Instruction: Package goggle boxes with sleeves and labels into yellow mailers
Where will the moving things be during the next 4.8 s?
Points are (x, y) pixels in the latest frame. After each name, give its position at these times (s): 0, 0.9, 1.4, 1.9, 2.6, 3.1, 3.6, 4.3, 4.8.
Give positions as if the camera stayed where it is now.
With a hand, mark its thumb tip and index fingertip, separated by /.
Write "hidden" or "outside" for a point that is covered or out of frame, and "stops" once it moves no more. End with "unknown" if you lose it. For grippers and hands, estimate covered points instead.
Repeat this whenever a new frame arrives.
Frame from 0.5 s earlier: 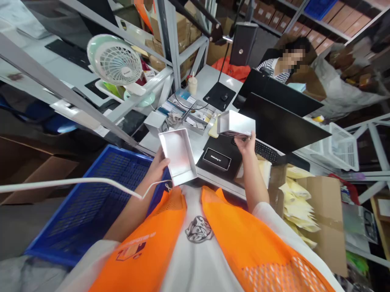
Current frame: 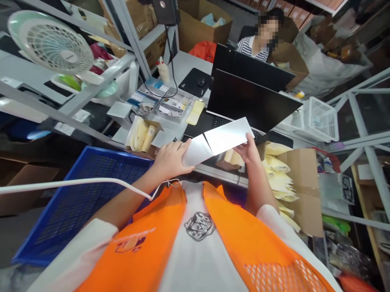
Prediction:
silver inner box tray: (196, 151) (213, 182) hidden hidden hidden hidden hidden hidden hidden
silver goggle box sleeve: (229, 135) (247, 158) (216, 187) (176, 112) (192, 119) stops
silver goggle box sleeve: (165, 138) (165, 138) (165, 138) (165, 138) (165, 138) (170, 141) (158, 131) (163, 132) (159, 138)
inner box with black branded top: (196, 146) (196, 146) (196, 146) (196, 146) (196, 146) (194, 146) (201, 147) (209, 159) (206, 164)
left hand: (192, 167)/(189, 140) (223, 174)/(212, 146) unknown
right hand: (247, 133)/(242, 135) (277, 145)/(265, 142) (221, 156)/(221, 166) (215, 155)/(210, 155) (208, 158)/(207, 159) (203, 148)/(202, 148) (207, 158)/(206, 154) (211, 167)/(214, 160) (212, 169)/(217, 161)

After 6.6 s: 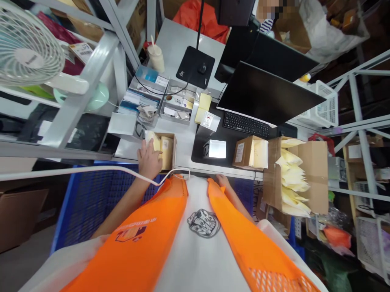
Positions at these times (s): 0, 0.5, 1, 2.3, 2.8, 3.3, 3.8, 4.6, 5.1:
yellow label backing strip: hidden hidden hidden hidden hidden hidden (163, 142) (170, 149) (172, 152)
left hand: (161, 158)/(162, 154) (169, 158)/(170, 153) (167, 159)/(153, 144) (150, 159)/(152, 154) (166, 160)/(160, 154) (164, 159)/(160, 156) (164, 157)/(161, 158) (162, 157)/(160, 152) (162, 156)/(161, 145)

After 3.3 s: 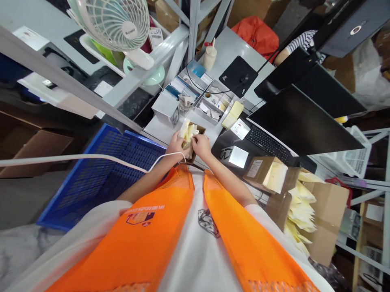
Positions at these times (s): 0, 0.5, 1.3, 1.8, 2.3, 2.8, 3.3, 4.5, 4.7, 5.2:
yellow label backing strip: hidden (193, 133) (199, 141) (200, 144) (202, 124) (213, 128) (218, 139) (212, 150) (217, 155) (218, 163)
white printed sticker label: hidden hidden hidden hidden (194, 132) (215, 149) (222, 155) (214, 167) (220, 174) (250, 180)
left hand: (189, 147)/(186, 144) (189, 146)/(185, 146) (188, 146)/(187, 140) (189, 145)/(192, 134) (193, 129)/(192, 132) (211, 140)/(210, 142) (222, 152)/(218, 157) (213, 161)/(211, 165) (217, 164)/(214, 168) (214, 163)/(205, 160)
right hand: (191, 139)/(191, 139) (193, 137)/(192, 140) (207, 141)/(208, 143) (209, 143)/(211, 145) (221, 126)/(222, 126) (216, 141)/(215, 144) (223, 154)/(222, 153) (218, 167)/(212, 162) (222, 170)/(219, 168) (262, 185)/(258, 185)

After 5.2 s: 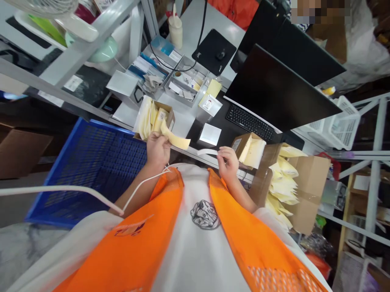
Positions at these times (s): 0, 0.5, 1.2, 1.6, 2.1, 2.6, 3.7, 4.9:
yellow label backing strip: (175, 138) (198, 168) (207, 145) (208, 143) (207, 142) (205, 146) (201, 144) (200, 137)
white printed sticker label: (208, 152) (218, 146) (208, 133) (207, 132) (207, 132) (205, 134) (207, 132) (208, 136)
left hand: (169, 137)/(159, 135) (205, 156)/(205, 152) (203, 138)/(203, 141) (203, 137)/(204, 141) (201, 137)/(203, 139) (201, 138)/(203, 141) (200, 135)/(198, 129) (208, 126)/(207, 127)
right hand: (219, 156)/(218, 157) (226, 139)/(224, 142) (211, 127)/(208, 121) (210, 125)/(207, 121) (208, 125)/(209, 121) (209, 147)/(204, 132) (207, 144)/(200, 141) (210, 128)/(211, 130)

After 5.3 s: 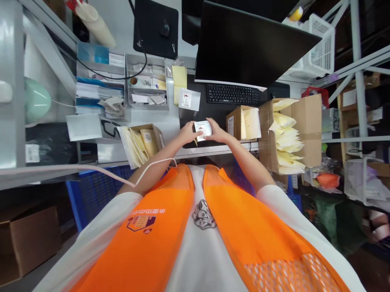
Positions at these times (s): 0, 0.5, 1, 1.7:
yellow label backing strip: (196, 140) (195, 137) (233, 176) (293, 200)
left hand: (200, 133)/(196, 123) (199, 122)/(197, 125) (236, 167)/(235, 164) (301, 201)/(297, 200)
right hand: (202, 137)/(205, 118) (205, 121)/(204, 118) (238, 178)/(224, 174) (296, 200)/(284, 198)

